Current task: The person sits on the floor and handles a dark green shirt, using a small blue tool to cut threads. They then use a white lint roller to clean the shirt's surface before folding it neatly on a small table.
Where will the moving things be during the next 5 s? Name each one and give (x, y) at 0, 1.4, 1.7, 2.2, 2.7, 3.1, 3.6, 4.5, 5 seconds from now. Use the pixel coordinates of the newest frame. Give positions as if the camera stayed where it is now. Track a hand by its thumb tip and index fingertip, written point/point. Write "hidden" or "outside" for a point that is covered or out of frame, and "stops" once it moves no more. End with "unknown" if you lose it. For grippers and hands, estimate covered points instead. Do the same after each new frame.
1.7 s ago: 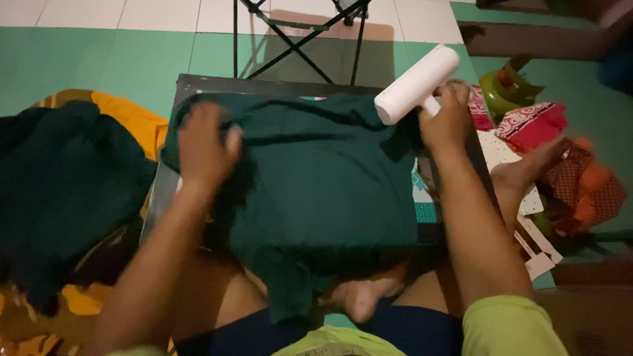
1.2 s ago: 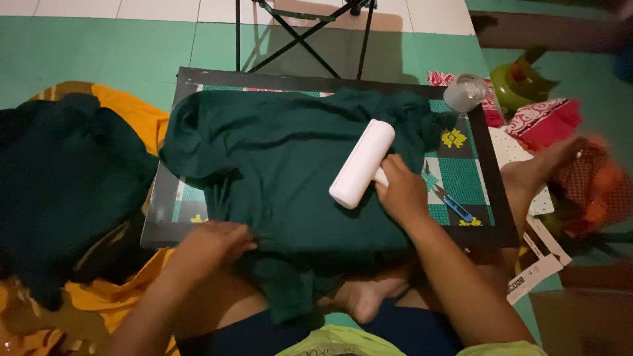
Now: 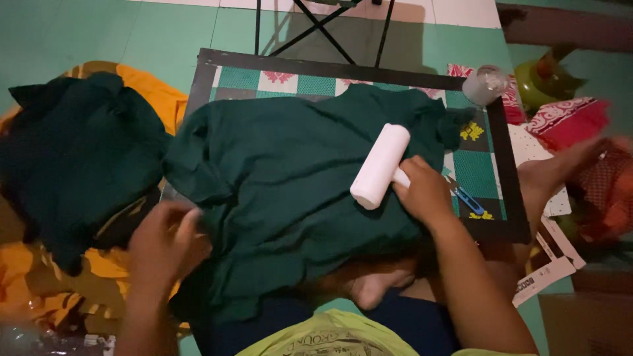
dark green shirt: (297, 193) (310, 179) (311, 171) (312, 167) (307, 172) (318, 170) stops
white lint roller: (382, 167) (366, 124) (366, 124) (366, 124) (367, 120) (514, 61) (528, 54) (523, 92) (503, 72)
left hand: (193, 216)/(193, 212) (260, 83)/(256, 76) (221, 73)/(223, 69) (210, 72)/(204, 69) (282, 126)/(279, 105) (279, 139)/(275, 116) stops
right hand: (394, 182)/(402, 178) (398, 110)/(403, 98) (430, 101)/(434, 94) (429, 97)/(427, 88) (382, 167)/(383, 143) (505, 93)/(487, 111) (515, 80)/(509, 87) (518, 121)/(529, 111) (487, 100)/(504, 92)

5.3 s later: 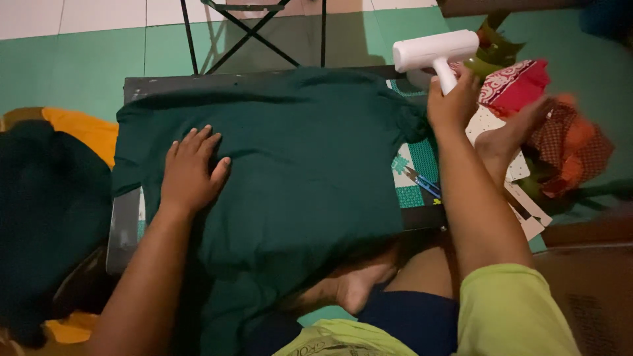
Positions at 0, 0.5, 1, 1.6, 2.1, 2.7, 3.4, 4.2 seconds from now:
dark green shirt: (272, 186) (273, 188) (266, 207) (263, 196) (240, 210) (231, 240) (272, 217) (270, 198)
white lint roller: (436, 52) (435, 67) stops
left hand: (227, 160)/(219, 133) (227, 159)/(218, 135) (215, 162)/(208, 158) (439, 355)/(445, 344) unknown
right hand: (436, 79)/(455, 66) (392, 91)/(394, 81) (304, 182)/(286, 174) (344, 116)/(357, 89) (298, 146)/(302, 122) (317, 223)/(294, 200) (358, 152)/(353, 132) (359, 97)/(352, 92)

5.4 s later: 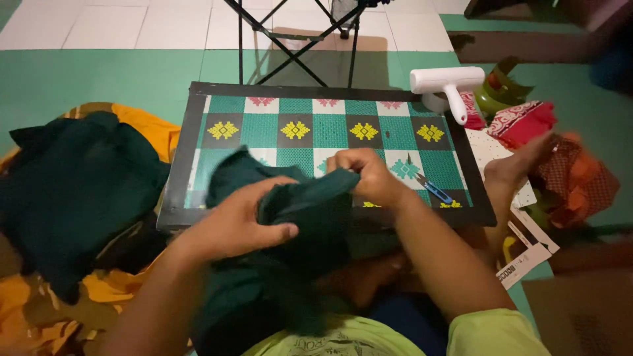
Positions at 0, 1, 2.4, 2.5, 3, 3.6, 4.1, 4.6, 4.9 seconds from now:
dark green shirt: (282, 232) (270, 228) (305, 121) (304, 144) (298, 164) (299, 184) (309, 170) (304, 169) (300, 165)
left hand: (289, 231)/(300, 193) (153, 165)/(171, 187) outside (169, 33)/(173, 27) (188, 124)/(191, 118) (226, 149)/(216, 137) (231, 92)/(228, 85) (244, 172)/(218, 166) (237, 137)/(227, 126)
right hand: (332, 187)/(349, 182) (390, 240)/(405, 231) (433, 25)/(430, 19) (414, 63)/(412, 56) (401, 115)/(398, 112) (371, 141)/(380, 127) (372, 98)/(381, 86) (361, 161)/(376, 146) (335, 139)/(342, 121)

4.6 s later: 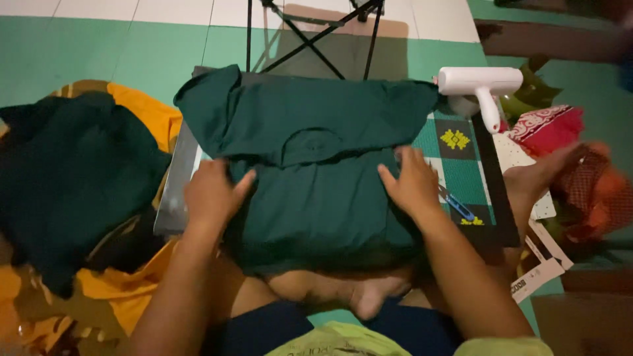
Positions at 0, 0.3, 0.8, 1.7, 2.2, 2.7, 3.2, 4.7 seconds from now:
dark green shirt: (316, 173) (312, 165) (308, 152) (307, 150) (309, 152) (305, 155) (302, 151) (310, 148)
left hand: (252, 173)/(223, 165) (244, 130)/(233, 118) (242, 92)/(233, 85) (189, 201)/(185, 187) (161, 212)/(162, 196) (174, 223)/(172, 210) (204, 151)/(194, 152) (221, 99)/(215, 93)
right hand: (380, 167)/(397, 152) (352, 140)/(360, 120) (359, 110)/(368, 88) (408, 218)/(407, 206) (449, 213)/(452, 205) (434, 227)/(431, 220) (382, 141)/(382, 134) (394, 111)/(395, 107)

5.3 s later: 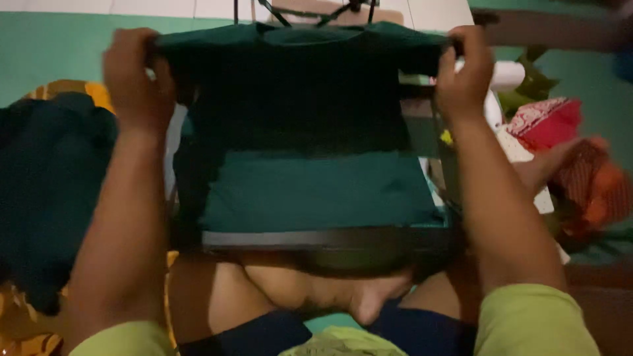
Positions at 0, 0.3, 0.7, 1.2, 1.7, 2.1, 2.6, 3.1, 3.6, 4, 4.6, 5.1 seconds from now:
dark green shirt: (312, 133) (315, 161) (313, 165) (312, 164) (310, 160) (309, 157) (306, 166) (308, 168) (304, 159) (303, 163) (306, 160) (307, 168)
left hand: (157, 58)/(160, 48) (183, 197)/(187, 179) (186, 214)/(186, 197) (183, 245)/(182, 233) (147, 235)/(138, 220) (141, 215)/(137, 202) (148, 240)/(150, 219) (218, 234)/(215, 225) (181, 218)/(177, 210) (208, 254)/(202, 238) (233, 224)/(230, 219) (221, 248)/(219, 243)
right hand: (448, 55)/(445, 48) (433, 193)/(427, 190) (428, 226)/(432, 216) (443, 226)/(448, 216) (455, 217)/(461, 206) (464, 203)/(457, 193) (444, 222)/(445, 207) (388, 225)/(390, 214) (410, 193)/(412, 187) (412, 218)/(416, 213) (382, 219)/(382, 215) (395, 236)/(399, 236)

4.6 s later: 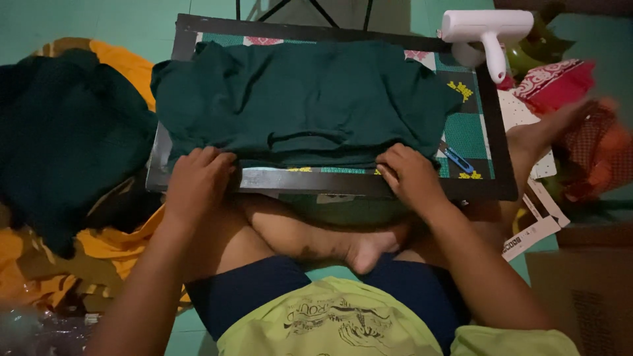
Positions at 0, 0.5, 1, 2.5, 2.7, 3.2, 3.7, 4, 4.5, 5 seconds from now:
dark green shirt: (305, 107) (305, 114) (303, 114) stops
left hand: (234, 170)/(230, 165) (222, 189)/(220, 185) (257, 170)/(253, 163) (318, 188)/(314, 186) (319, 179)/(312, 178) (313, 190)/(308, 186) (284, 175)/(280, 165) (280, 163)/(274, 160) (252, 169)/(251, 163) (308, 178)/(302, 175)
right hand: (379, 168)/(379, 165) (391, 183)/(394, 183) (384, 172)/(388, 171) (390, 160)/(386, 152) (388, 160)/(387, 153) (390, 165)/(392, 157) (389, 165)/(395, 160) (357, 171)/(360, 160) (362, 161)/(361, 154) (364, 155)/(364, 154)

